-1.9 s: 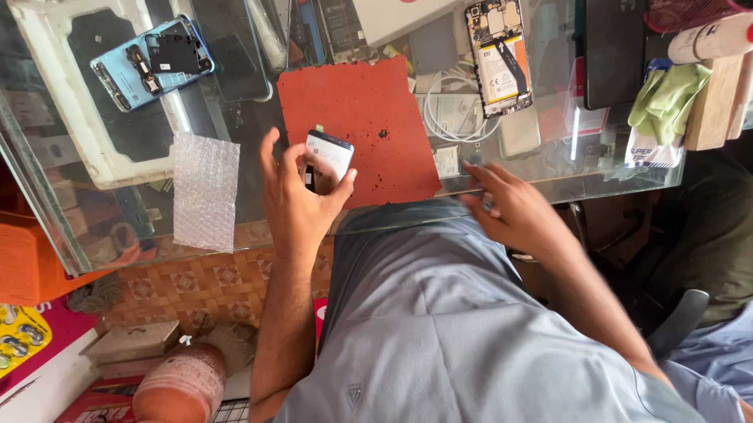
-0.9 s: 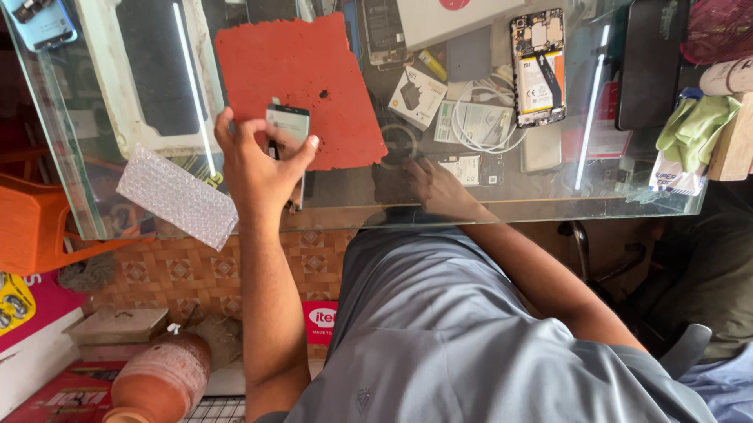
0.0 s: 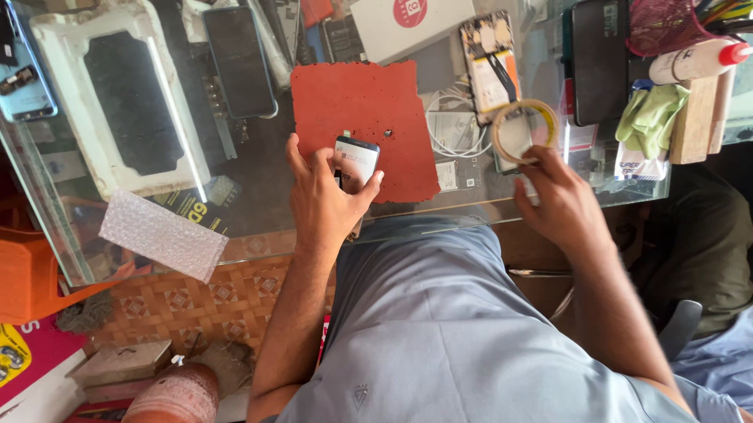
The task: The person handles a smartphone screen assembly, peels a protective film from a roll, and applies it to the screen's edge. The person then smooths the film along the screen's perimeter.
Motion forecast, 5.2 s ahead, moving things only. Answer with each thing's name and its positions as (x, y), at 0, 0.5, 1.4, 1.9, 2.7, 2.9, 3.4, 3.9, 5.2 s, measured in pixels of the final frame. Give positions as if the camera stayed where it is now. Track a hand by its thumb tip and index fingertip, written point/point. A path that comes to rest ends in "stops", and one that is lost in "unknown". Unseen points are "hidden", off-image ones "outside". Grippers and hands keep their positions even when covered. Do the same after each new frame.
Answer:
smartphone screen assembly: (354, 165) (381, 149) (385, 136) (376, 144) (376, 144) (376, 144) (376, 144) (381, 139) (364, 137)
tape roll with yellow core: (524, 132) (537, 125) stops
opened light blue phone: (21, 68) (21, 68) (21, 68) (21, 68) (151, 135) (164, 137) (151, 172) stops
left hand: (377, 176)/(331, 157) (405, 166)/(371, 126) (409, 161)/(390, 104) (178, 75)/(131, 57) (179, 165)/(175, 150) (193, 170)/(188, 159) (262, 127)/(248, 116) (390, 161)/(354, 109) (376, 165)/(338, 128)
right hand: (519, 183)/(520, 165) (553, 157)/(561, 152) (692, 22)/(724, 16) (691, 20)/(706, 14) outside outside (733, 36)/outside (733, 35)/outside (694, 21)/(681, 28)

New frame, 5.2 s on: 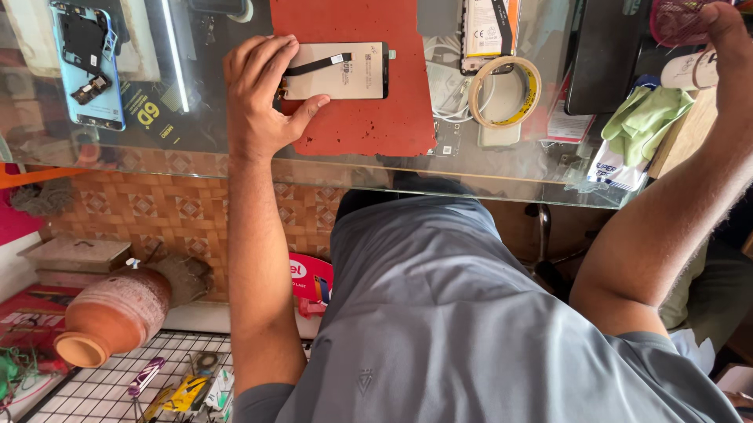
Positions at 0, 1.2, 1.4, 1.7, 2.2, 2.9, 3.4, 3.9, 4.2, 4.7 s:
smartphone screen assembly: (333, 72) (331, 67) (331, 66) (338, 68) (284, 69) (226, 47) (225, 51) (225, 62) stops
red work mat: (351, 71) (351, 71) (351, 71) (351, 71) (279, 63) (223, 63) stops
left hand: (333, 100)/(295, 47) (332, 103)/(287, 43) (327, 99)/(287, 39) (331, 92)/(291, 34) (255, 68)/(240, 50) (216, 39)/(180, 14) (192, 29)/(184, 18) (181, 33)/(180, 27) (181, 28)/(180, 26) (179, 25)/(180, 21)
right hand: (711, 12)/(697, 20) (693, 74)/(750, 82) unknown

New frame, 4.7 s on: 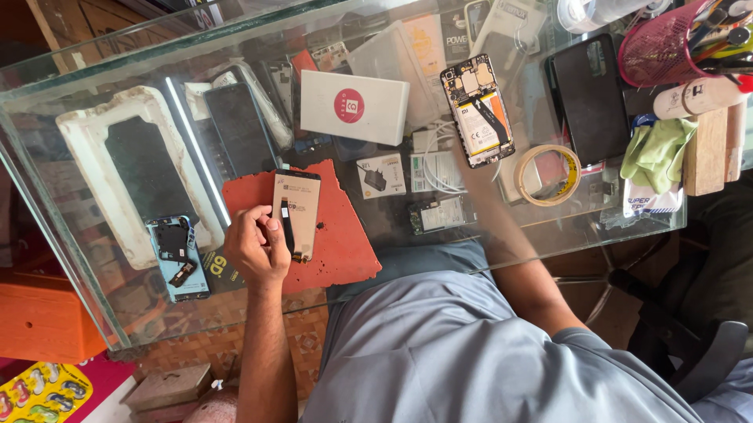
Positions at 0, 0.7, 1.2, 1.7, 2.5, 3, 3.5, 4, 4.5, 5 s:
smartphone screen assembly: (294, 215) (300, 213) (303, 211) (311, 209) (316, 225) (314, 228) (303, 233) stops
left hand: (273, 215)/(269, 210) (275, 212)/(270, 207) (275, 211)/(271, 206) (275, 207)/(275, 201) (278, 206)/(281, 202) (277, 206)/(280, 202) (274, 208)/(277, 206) (262, 213)/(271, 204) (235, 219)/(246, 207) (257, 220)/(269, 208)
right hand: (453, 122)/(460, 106) (464, 103)/(474, 83) (455, 111)/(465, 90) (491, 142)/(502, 120) (590, 182)/(604, 169) (526, 195)/(533, 179) (508, 176)/(536, 157) (531, 165)/(548, 143) (504, 171)/(524, 152) (523, 170)/(543, 142)

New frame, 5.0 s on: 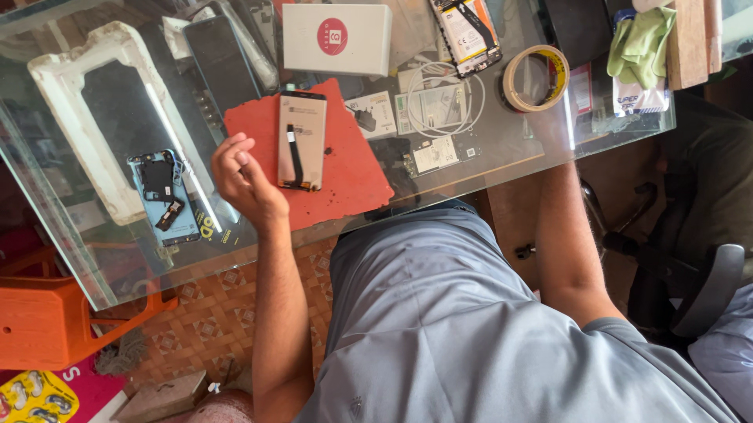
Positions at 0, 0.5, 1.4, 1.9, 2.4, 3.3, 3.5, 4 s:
smartphone screen assembly: (301, 140) (304, 146) (309, 146) (312, 145) (331, 132) (373, 115) (372, 107) (379, 109)
tape roll with yellow core: (535, 79) (535, 79) (535, 79) (535, 79) (540, 89) (524, 101) stops
left hand: (239, 149)/(251, 140) (350, 162)/(287, 134) (344, 164)/(299, 139) (348, 163)/(296, 127) (352, 158)/(312, 118) (375, 135)/(357, 103) (389, 164)/(350, 95) (400, 178)/(351, 95)
right hand: (517, 94)/(535, 62) (471, 113)/(494, 78) (385, 162)/(378, 145) (401, 164)/(399, 152) (504, 110)/(520, 90) (414, 186)/(415, 132) (420, 173)/(417, 128) (436, 170)/(430, 139)

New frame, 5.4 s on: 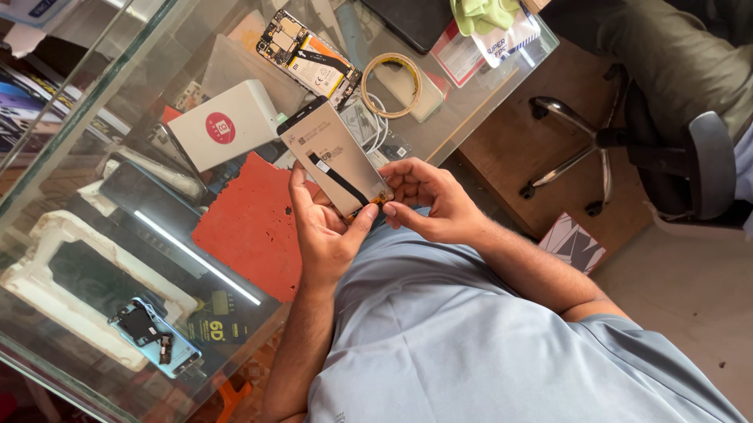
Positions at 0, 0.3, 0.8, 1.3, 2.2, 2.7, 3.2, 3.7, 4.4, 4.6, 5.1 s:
smartphone screen assembly: (334, 160) (296, 175) (295, 187) (223, 235) (220, 272) (217, 275) (206, 274) (209, 268) (207, 262) (208, 258) (210, 255)
tape roll with yellow core: (392, 86) (392, 86) (387, 96) (472, 52) (353, 137) stops
white box with round red logo: (224, 125) (224, 125) (224, 125) (224, 125) (224, 125) (224, 125) (221, 152) (246, 84) (218, 187) stops
flat white accessory package: hidden hidden hidden hidden hidden hidden hidden hidden hidden (236, 70) (223, 86)
left hand: (370, 207)/(306, 151) (339, 210)/(272, 172) (329, 228)/(269, 184) (268, 268)/(199, 234) (258, 292)/(197, 287) (239, 286)/(195, 286) (217, 288)/(181, 282) (221, 286)/(185, 279) (213, 282)/(184, 274) (213, 278)/(184, 268) (214, 274)/(186, 266)
right hand: (388, 208)/(379, 176) (405, 188)/(400, 162) (408, 134)/(387, 121) (464, 93)/(460, 86) (381, 175)/(373, 162) (330, 186)/(323, 159) (239, 160)/(258, 108) (282, 111)/(275, 108) (303, 72)/(304, 42) (284, 94)/(284, 64) (289, 77)/(288, 43)

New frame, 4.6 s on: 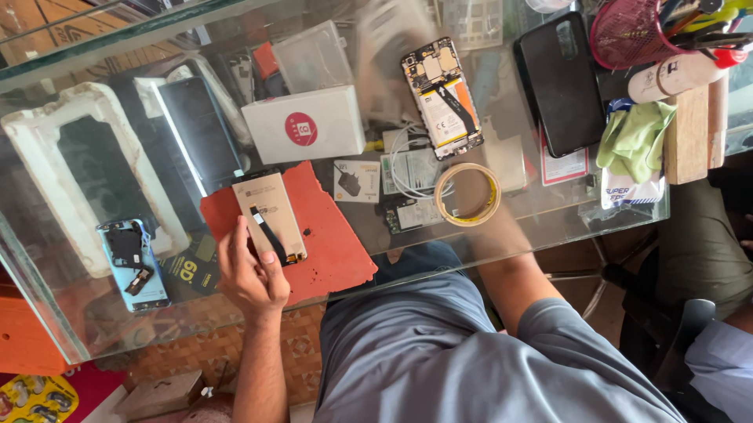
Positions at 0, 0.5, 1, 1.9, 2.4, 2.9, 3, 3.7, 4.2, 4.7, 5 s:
smartphone screen assembly: (269, 219) (272, 216) (270, 216) (277, 221) (276, 218) (273, 217) (273, 218) (273, 219) (273, 222) (283, 216) (293, 214)
flat white accessory package: (397, 41) (374, 47) (374, 47) (374, 47) (374, 47) hidden hidden hidden hidden hidden hidden
left hand: (265, 244)/(240, 212) (267, 240)/(243, 210) (268, 240)/(242, 211) (268, 249)/(252, 216) (262, 253)/(249, 216) (260, 255)/(247, 219) (260, 255)/(247, 220) (261, 257)/(248, 219) (258, 255)/(248, 219) (272, 255)/(255, 227) (237, 262)/(201, 253)
right hand: (425, 98)/(444, 70) (440, 84)/(463, 55) (460, 86)/(482, 58) (502, 169)/(520, 140) (532, 174)/(538, 159) (530, 169)/(541, 154) (539, 163)/(565, 146) (540, 139)/(555, 122) (518, 162)/(533, 142) (483, 161)/(498, 136) (440, 281)/(447, 256)

